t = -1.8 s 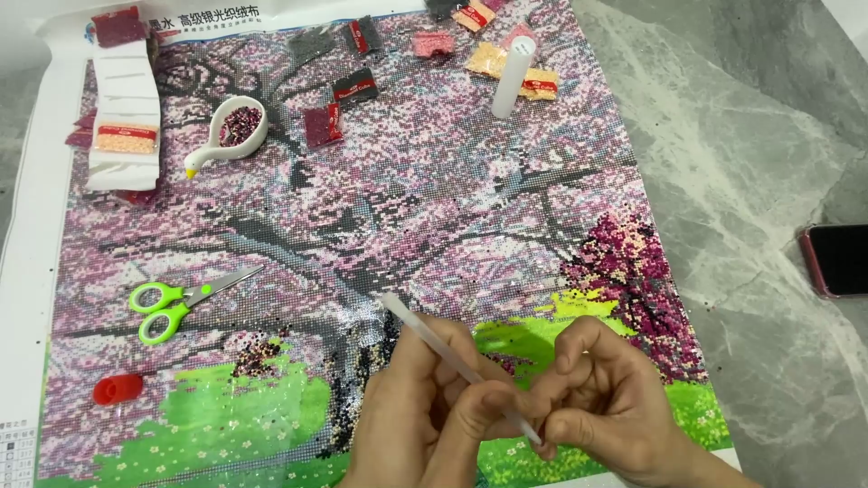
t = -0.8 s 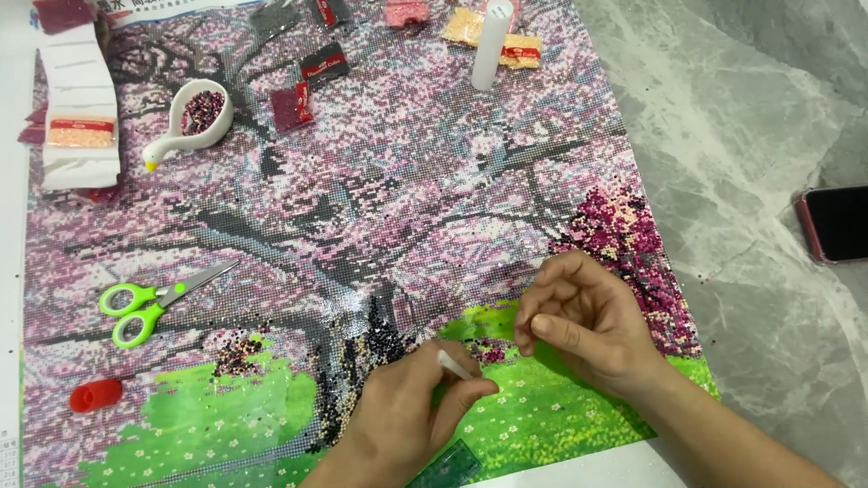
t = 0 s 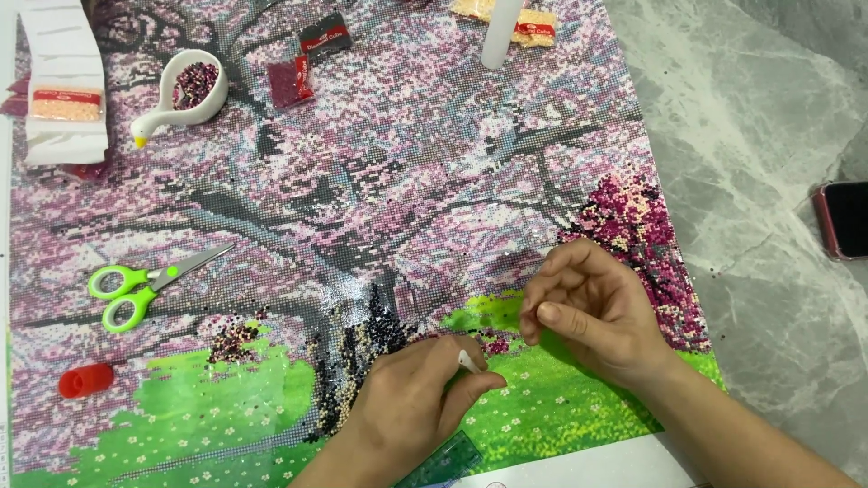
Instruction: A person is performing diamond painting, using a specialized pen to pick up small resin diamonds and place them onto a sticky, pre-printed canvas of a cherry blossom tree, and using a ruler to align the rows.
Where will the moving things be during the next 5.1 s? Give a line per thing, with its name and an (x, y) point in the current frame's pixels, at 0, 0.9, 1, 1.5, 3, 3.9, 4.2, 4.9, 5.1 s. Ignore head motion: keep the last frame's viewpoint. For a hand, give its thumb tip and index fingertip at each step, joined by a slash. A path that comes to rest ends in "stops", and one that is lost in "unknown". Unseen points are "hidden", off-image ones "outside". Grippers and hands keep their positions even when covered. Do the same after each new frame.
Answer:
translucent white diamond painting pen: (471, 363) (407, 319) (418, 313) (436, 307) (440, 307) (426, 312) (408, 307) (402, 304) (400, 305)
left hand: (500, 383)/(475, 367) (448, 331)/(425, 313) (455, 325)/(430, 310) (468, 323)/(441, 313) (469, 317)/(437, 319) (457, 318)/(436, 309) (444, 313)/(422, 304) (438, 311)/(416, 299) (435, 310)/(416, 301)
right hand: (544, 312)/(542, 278) (537, 312)/(540, 284) (524, 317)/(525, 306) (509, 318)/(498, 319) (484, 326)/(465, 330) (490, 324)/(465, 325) (491, 326)/(477, 319) (495, 321)/(461, 331) (491, 326)/(465, 332)

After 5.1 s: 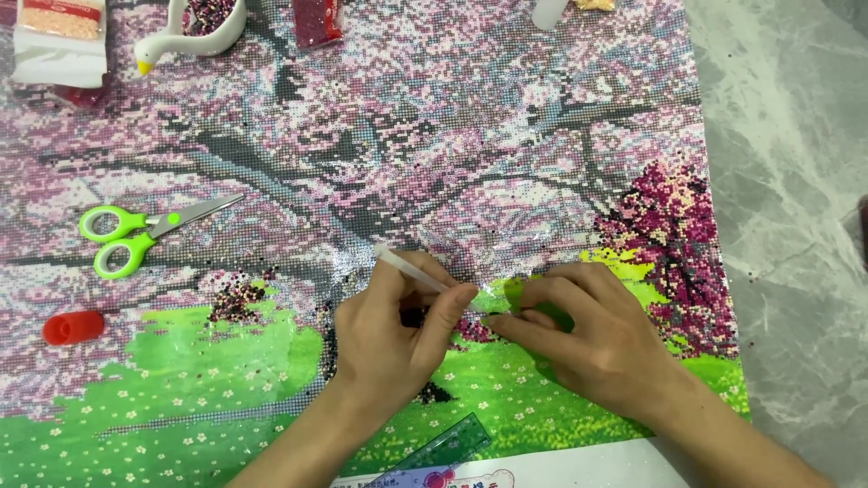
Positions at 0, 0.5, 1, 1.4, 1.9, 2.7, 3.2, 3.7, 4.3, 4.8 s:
translucent white diamond painting pen: (429, 279) (429, 279) (420, 288) (423, 294) (412, 442) (423, 432) (416, 391) (405, 343) (449, 299) (453, 300)
left hand: (468, 289)/(446, 277) (466, 290)/(440, 275) (460, 297)/(443, 286) (462, 303)/(447, 293) (490, 435)/(476, 464) (492, 429)/(451, 419) (494, 404)/(457, 385) (470, 342)/(433, 331) (488, 310)/(462, 292) (491, 313)/(466, 290)
right hand: (520, 310)/(493, 314) (513, 312)/(491, 315) (586, 343)/(566, 338) (565, 407)/(555, 415) (569, 397)/(556, 387) (557, 381)/(539, 354) (556, 388)/(535, 365) (563, 314)/(554, 306) (530, 309)/(505, 313) (531, 306)/(504, 312)

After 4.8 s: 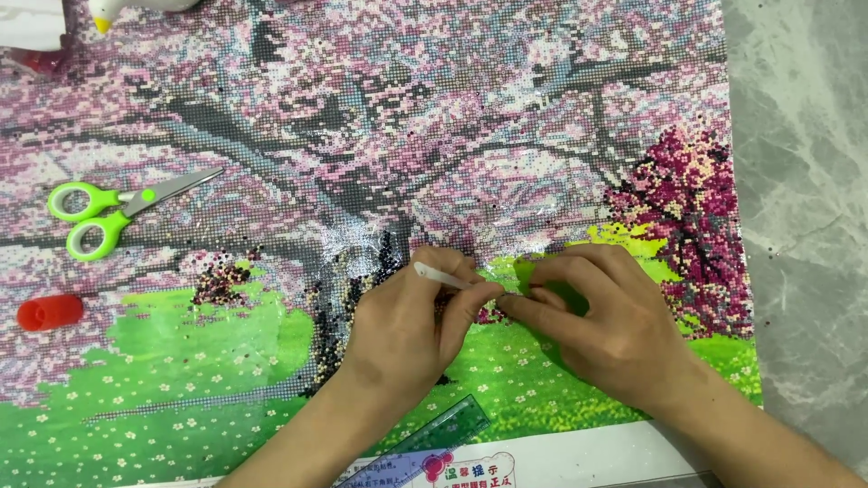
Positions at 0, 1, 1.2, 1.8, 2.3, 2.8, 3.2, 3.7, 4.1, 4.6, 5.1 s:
translucent white diamond painting pen: (450, 281) (443, 265) (419, 254) (401, 250) (404, 253) (464, 247) (481, 256) (490, 256) (477, 243) (484, 246) (457, 249)
left hand: (491, 294)/(464, 270) (485, 280)/(462, 266) (467, 266)/(446, 257) (445, 250)/(428, 249) (457, 258)/(438, 253) (512, 276)/(489, 258) (515, 280)/(494, 262) (523, 279)/(493, 265) (510, 267)/(485, 260) (515, 269)/(489, 262) (502, 266)/(483, 251)
right hand: (534, 286)/(505, 293) (530, 285)/(498, 297) (532, 284)/(501, 291) (539, 279)/(489, 292) (583, 254)/(545, 251) (573, 255)/(542, 258) (563, 264)/(538, 266) (559, 264)/(540, 268) (555, 265)/(530, 266) (551, 264)/(528, 266) (545, 271)/(510, 287)

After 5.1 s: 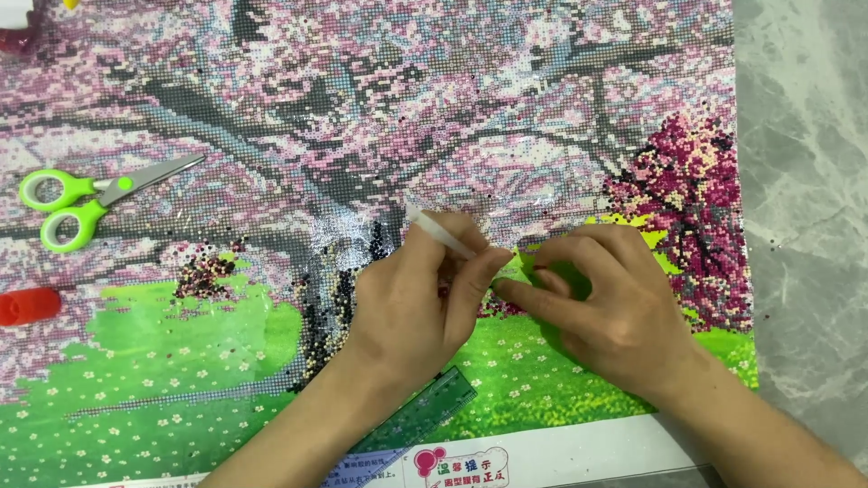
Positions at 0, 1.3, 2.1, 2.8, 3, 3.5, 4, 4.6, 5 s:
translucent white diamond painting pen: (450, 241) (444, 286) (453, 281) (513, 359) (565, 385) (570, 359) (576, 365) (474, 325) (475, 321)
left hand: (497, 259)/(477, 244) (517, 307)/(487, 284) (521, 307)/(494, 285) (593, 404)/(572, 371) (615, 417)/(601, 374) (606, 383)/(597, 356) (608, 387)/(595, 358) (540, 364)/(508, 335) (541, 356)/(507, 326)
right hand: (541, 264)/(505, 281) (565, 331)/(582, 268) (564, 341)/(581, 280) (690, 218)/(668, 231) (700, 216)/(672, 223) (694, 204)/(705, 201) (664, 209)/(676, 201) (604, 357)/(614, 335) (579, 384)/(618, 362)

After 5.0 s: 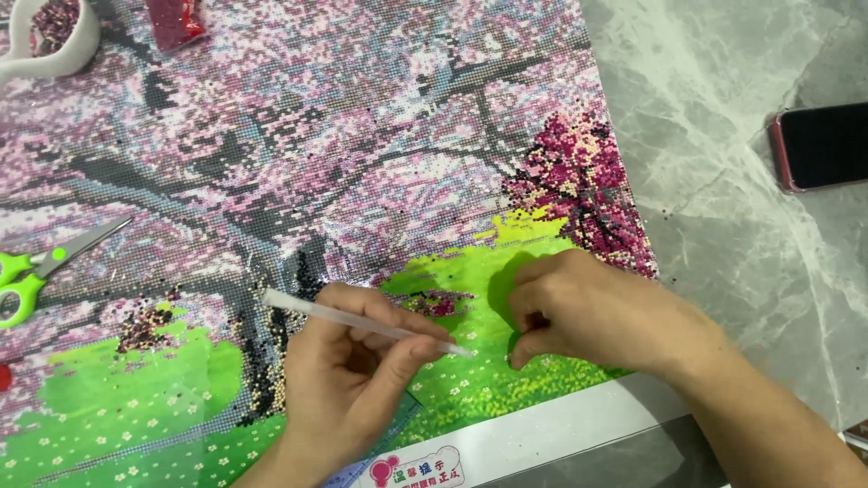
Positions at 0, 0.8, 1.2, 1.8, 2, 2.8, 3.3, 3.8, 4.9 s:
translucent white diamond painting pen: (369, 324) (369, 321) (346, 411) (395, 426) (400, 417) (415, 404) (1, 411) (151, 356) (122, 337)
left hand: (432, 345)/(401, 323) (429, 340)/(401, 318) (420, 423)/(373, 404) (466, 448)/(414, 423) (473, 441)/(418, 412) (474, 459)/(444, 406) (104, 388)/(67, 393) (212, 352)/(183, 351) (173, 332)/(159, 330)
right hand: (509, 371)/(539, 344) (498, 372)/(538, 334) (564, 437)/(537, 378) (541, 464)/(514, 398) (540, 465)/(515, 393) (535, 470)/(499, 397) (466, 325)/(460, 305) (469, 344)/(469, 341) (282, 358)/(245, 364)

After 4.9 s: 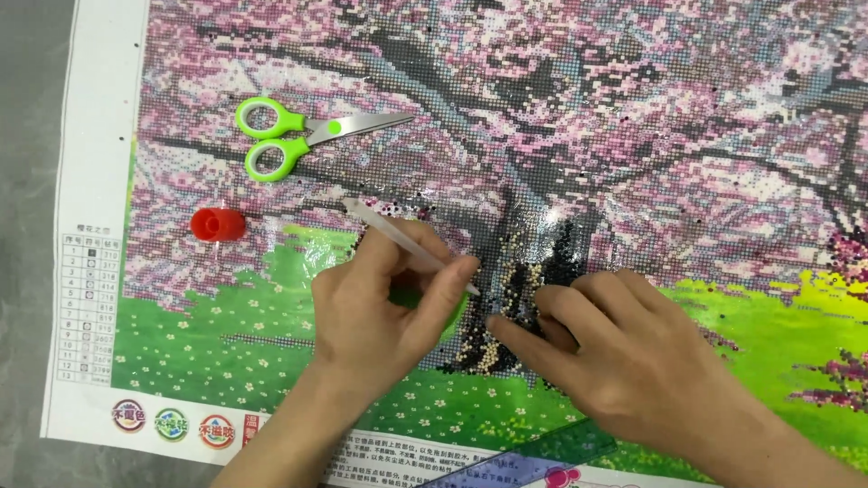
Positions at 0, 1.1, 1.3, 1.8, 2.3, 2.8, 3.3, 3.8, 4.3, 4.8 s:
translucent white diamond painting pen: (411, 247) (437, 264) (437, 263) (430, 260) (426, 260) (424, 257) (425, 259) (456, 275) (462, 276) (448, 255)
left hand: (467, 264)/(443, 254) (486, 283)/(457, 274) (487, 284)/(458, 275) (484, 284)/(456, 272) (485, 283)/(457, 271) (486, 278)/(456, 272) (487, 282)/(458, 274) (507, 290)/(477, 277) (513, 287)/(483, 282) (502, 282)/(472, 266)
right hand: (541, 333)/(498, 321) (540, 325)/(499, 323) (539, 325)/(498, 322) (537, 326)/(501, 322) (546, 313)/(510, 314) (546, 307)/(498, 307) (555, 307)/(499, 306) (554, 299)/(521, 309) stops

